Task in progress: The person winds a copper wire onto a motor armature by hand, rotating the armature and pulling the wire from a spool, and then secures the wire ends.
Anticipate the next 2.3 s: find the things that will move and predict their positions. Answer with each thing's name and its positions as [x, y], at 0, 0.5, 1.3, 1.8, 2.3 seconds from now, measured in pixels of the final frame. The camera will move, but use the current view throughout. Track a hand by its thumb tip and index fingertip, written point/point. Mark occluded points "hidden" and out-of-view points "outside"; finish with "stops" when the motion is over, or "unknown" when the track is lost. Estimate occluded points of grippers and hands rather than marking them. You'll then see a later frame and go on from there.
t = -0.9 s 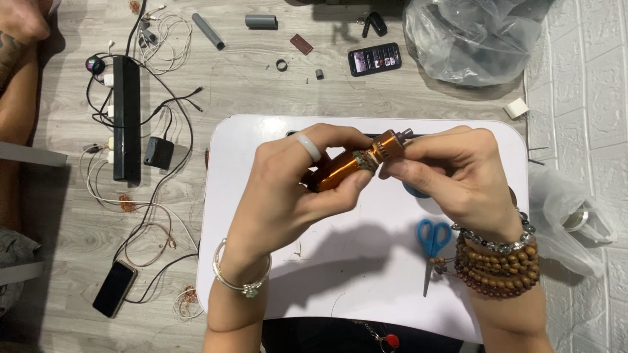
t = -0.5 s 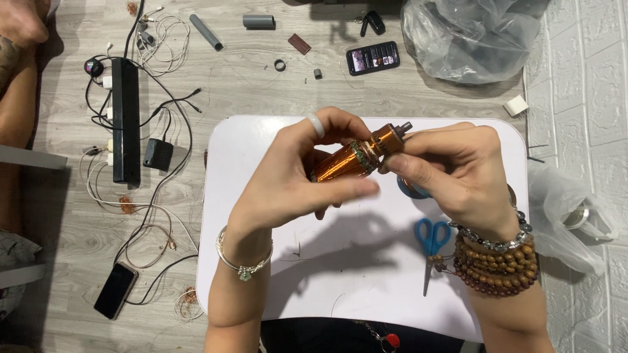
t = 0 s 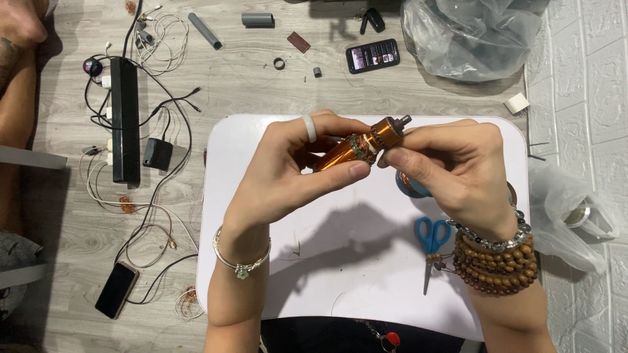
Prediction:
left hand: [367, 167]/[370, 135] [353, 143]/[374, 135] [362, 155]/[371, 126] [377, 167]/[367, 136] [372, 159]/[376, 123]
right hand: [391, 154]/[386, 156] [393, 150]/[388, 151] [386, 144]/[396, 167] [387, 149]/[386, 158] [391, 142]/[394, 155]

